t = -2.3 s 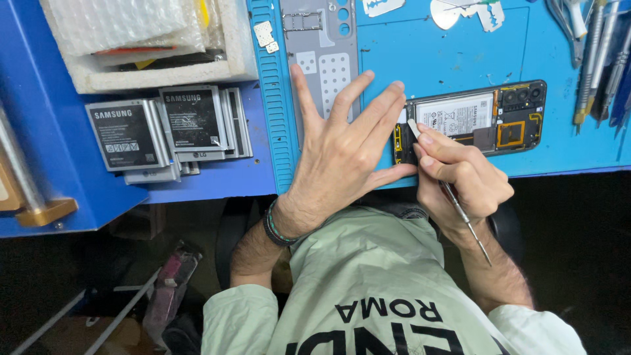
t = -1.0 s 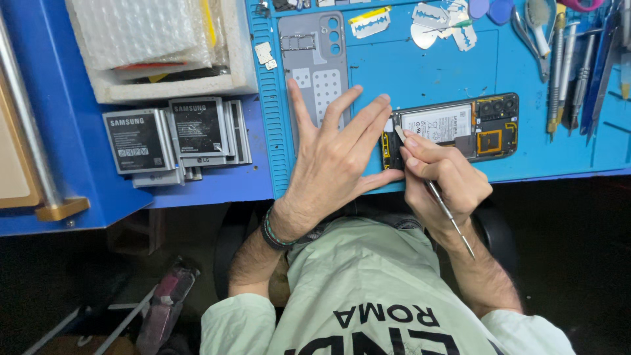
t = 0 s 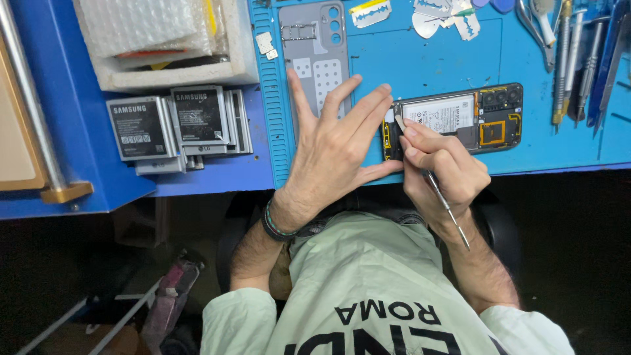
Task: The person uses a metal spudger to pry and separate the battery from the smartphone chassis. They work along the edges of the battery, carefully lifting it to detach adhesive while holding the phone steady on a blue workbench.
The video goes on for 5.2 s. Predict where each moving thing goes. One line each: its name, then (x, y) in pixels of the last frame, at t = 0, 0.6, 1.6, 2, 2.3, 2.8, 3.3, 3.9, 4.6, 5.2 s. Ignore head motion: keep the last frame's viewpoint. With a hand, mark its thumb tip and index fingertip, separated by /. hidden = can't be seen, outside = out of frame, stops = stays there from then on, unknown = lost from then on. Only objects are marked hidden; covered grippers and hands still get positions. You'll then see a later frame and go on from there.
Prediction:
metal spudger: (432, 181) (431, 177) (429, 176) (434, 180) (434, 179) (431, 179) (447, 184) (437, 187) (432, 175) (433, 175)

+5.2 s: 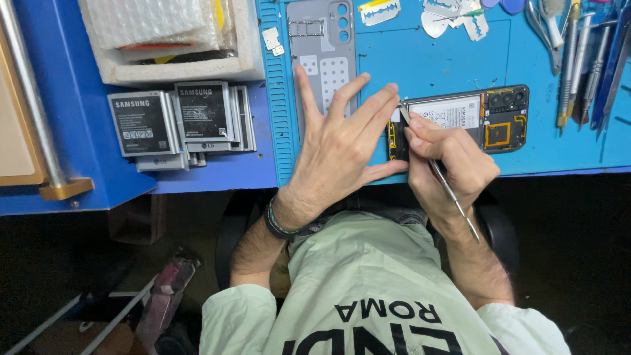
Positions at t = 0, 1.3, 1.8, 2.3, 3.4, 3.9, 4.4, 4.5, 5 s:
opened smartphone with exposed battery: (457, 123) (457, 123) (457, 123) (457, 123) (457, 123) (457, 123) (472, 158) (471, 171) (435, 164)
metal spudger: (440, 175) (549, 151) (442, 96) (426, 122) (531, 68) (590, 100) (598, 153) (577, 186) (547, 167)
left hand: (406, 167)/(395, 96) (416, 165)/(391, 94) (416, 166)/(384, 103) (414, 169)/(392, 99) (426, 172)/(415, 115) (472, 161)/(489, 92) (497, 150)/(534, 119) (509, 159)/(541, 143) (475, 195)/(499, 181)
right hand: (411, 128)/(417, 150) (517, 135)/(510, 136) (410, 106)/(411, 99) (408, 93)/(411, 93) (493, 39)/(530, 86) (552, 78)/(561, 73) (531, 141)/(540, 130) (521, 162)/(532, 160) (492, 154)/(500, 156)

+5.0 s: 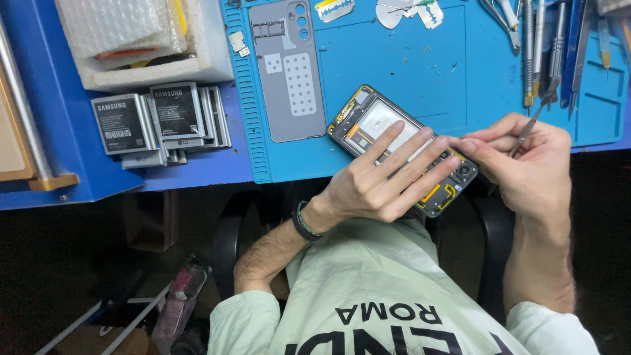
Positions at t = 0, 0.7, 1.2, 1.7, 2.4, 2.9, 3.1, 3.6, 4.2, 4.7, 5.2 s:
opened smartphone with exposed battery: (403, 151) (325, 83) (330, 75) (362, 66) (363, 154) (363, 151) (362, 151) (364, 149) (372, 147) (378, 159) (382, 160)
metal spudger: (516, 148) (508, 92) (426, 73) (482, 59) (428, 89) (429, 111) (470, 117) (454, 114) (520, 122) (523, 143) (474, 165)
left hand: (435, 176)/(456, 159) (341, 93)/(311, 69) (347, 88)/(333, 53) (370, 86)/(355, 48) (380, 178)/(388, 168) (383, 173)/(385, 162) (381, 173)/(385, 163) (383, 175)/(385, 164) (378, 169)/(387, 159) (388, 168)/(401, 148) (388, 160)/(404, 140)
right hand: (462, 139)/(470, 140) (444, 77)/(470, 89) (360, 97)/(367, 66) (437, 32)/(433, 48) (392, 66)/(423, 88) (401, 99)/(390, 54) (462, 103)/(438, 62) (445, 101)/(423, 56) (542, 111)/(495, 112) (492, 130)/(487, 131) (429, 117)/(434, 133)

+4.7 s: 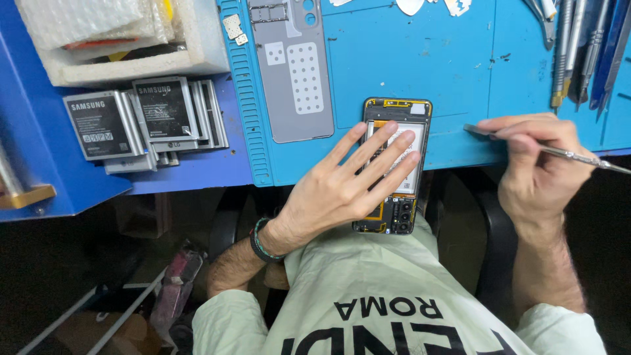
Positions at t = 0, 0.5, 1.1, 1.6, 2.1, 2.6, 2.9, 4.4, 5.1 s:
metal spudger: (552, 151) (496, 174) (471, 182) (502, 160) (507, 163) (503, 163) (500, 164) (512, 161) (548, 170)
right hand: (520, 135)/(510, 134) (448, 118)/(453, 137) (439, 126)/(442, 139) (454, 132)/(454, 132) (452, 126)/(460, 135) (451, 131)/(459, 133) (448, 129)/(458, 131) (456, 129)/(460, 140) (466, 116)/(480, 132)

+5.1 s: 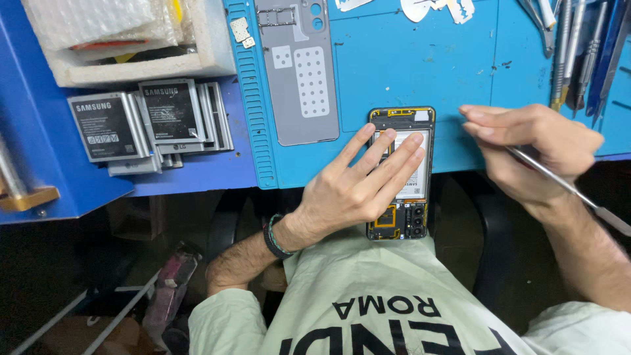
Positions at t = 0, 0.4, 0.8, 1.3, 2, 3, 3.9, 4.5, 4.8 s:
opened smartphone with exposed battery: (399, 173) (416, 176) stops
metal spudger: (545, 173) (486, 184) (464, 190) (464, 195) (462, 188) (474, 186) (494, 186) (525, 171) (498, 178)
left hand: (401, 168)/(421, 151) (419, 175)/(431, 148) (420, 179)/(431, 148) (421, 180)/(431, 147) (422, 179)/(430, 149) (421, 178)/(432, 149) (420, 174)/(435, 147) (424, 177)/(433, 143) (421, 176)/(433, 141)
right hand: (464, 120)/(479, 136) (451, 137)/(449, 149) (437, 137)/(437, 146) (435, 137)/(438, 149) (435, 137)/(436, 143) (441, 135)/(442, 148) (442, 127)/(451, 141) (477, 128)/(488, 136) (448, 133)/(468, 152)

